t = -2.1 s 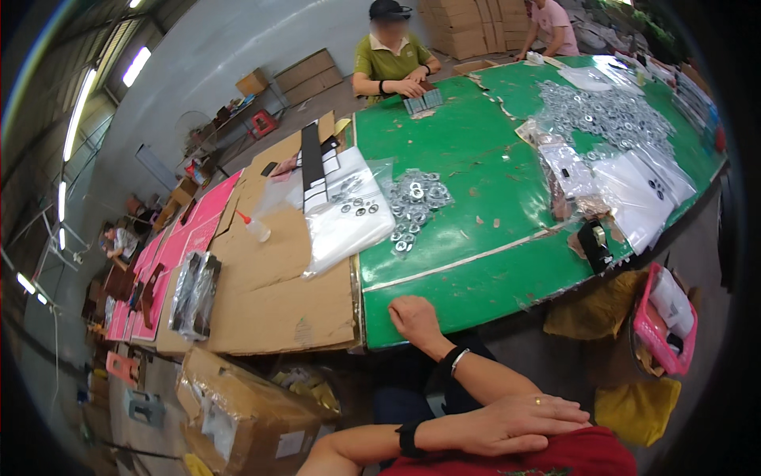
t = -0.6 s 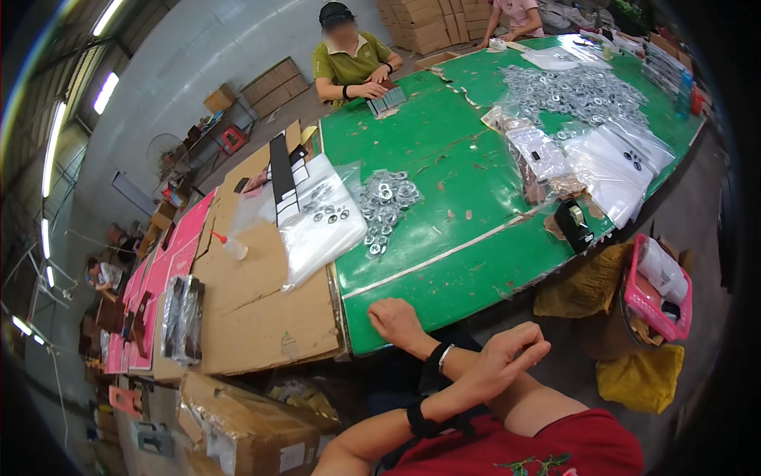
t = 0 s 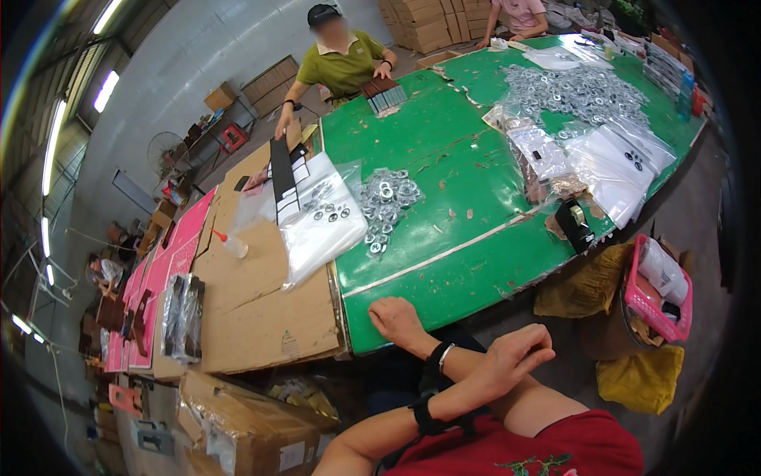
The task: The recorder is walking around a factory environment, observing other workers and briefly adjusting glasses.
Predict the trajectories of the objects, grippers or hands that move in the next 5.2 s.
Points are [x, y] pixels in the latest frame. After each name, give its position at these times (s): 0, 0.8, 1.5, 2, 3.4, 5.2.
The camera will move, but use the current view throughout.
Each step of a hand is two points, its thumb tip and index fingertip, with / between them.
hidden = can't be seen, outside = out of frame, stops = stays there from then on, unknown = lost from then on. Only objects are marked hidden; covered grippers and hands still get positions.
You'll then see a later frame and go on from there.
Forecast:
left hand: [550, 354]/[541, 350] [548, 348]/[564, 340] [587, 411]/[595, 406] [566, 427]/[594, 404] [234, 404]/[225, 394] [237, 405]/[239, 398]

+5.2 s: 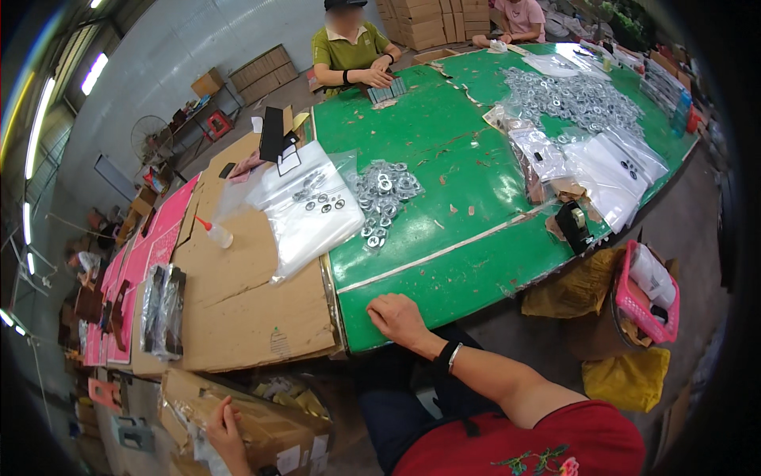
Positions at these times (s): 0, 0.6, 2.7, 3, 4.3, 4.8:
left hand: [226, 408]/[227, 400] [226, 407]/[228, 399] [228, 407]/[229, 406] [228, 407]/[229, 406] [240, 400]/[238, 397] [239, 401]/[237, 399]
right hand: [370, 313]/[374, 312] [370, 313]/[374, 312] [371, 313]/[375, 312] [370, 313]/[374, 312] [384, 300]/[386, 299] [384, 300]/[386, 299]

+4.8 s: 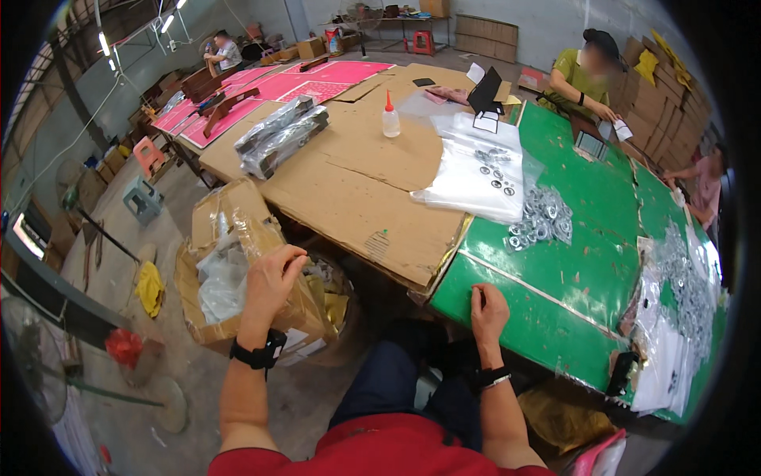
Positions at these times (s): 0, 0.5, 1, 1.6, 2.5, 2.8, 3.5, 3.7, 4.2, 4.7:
left hand: [303, 258]/[299, 254] [301, 259]/[300, 257] [286, 259]/[286, 257] [282, 256]/[280, 254] [275, 244]/[272, 244] [244, 241]/[243, 234] [276, 240]/[271, 235] [273, 242]/[270, 235] [276, 242]/[267, 233] [286, 227]/[284, 216]
right hand: [476, 289]/[477, 290] [475, 292]/[476, 292] [466, 290]/[467, 291] [464, 289]/[466, 290] [449, 281]/[454, 284] [445, 277]/[450, 279] [453, 285]/[459, 287] [447, 279]/[452, 281] stops

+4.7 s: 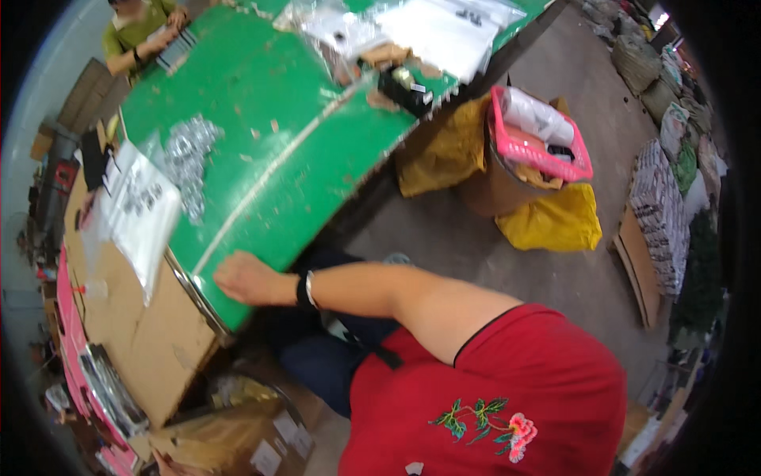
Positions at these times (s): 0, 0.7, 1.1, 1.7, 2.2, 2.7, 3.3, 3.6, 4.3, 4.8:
left hand: [164, 450]/[157, 448] [416, 398]/[417, 390] [476, 406]/[474, 400] [469, 451]/[484, 435] [461, 373]/[490, 379] [403, 341]/[404, 328] [430, 327]/[433, 316] [457, 354]/[475, 329] [407, 332]/[394, 321] [391, 333]/[373, 335]
right hand: [224, 290]/[227, 284] [229, 298]/[225, 291] [231, 296]/[228, 287] [229, 295]/[226, 288] [228, 295]/[226, 286] [227, 292]/[227, 284] [245, 289]/[241, 283] stops

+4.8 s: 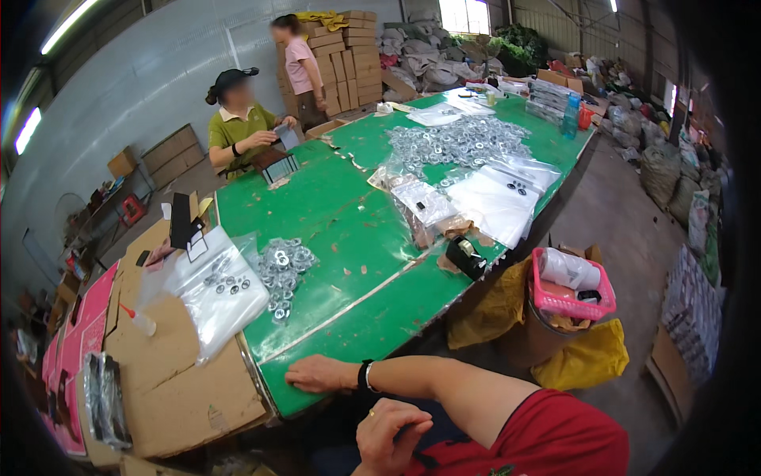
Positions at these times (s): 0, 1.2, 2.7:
left hand: [437, 419]/[424, 418] [227, 449]/[222, 442] outside

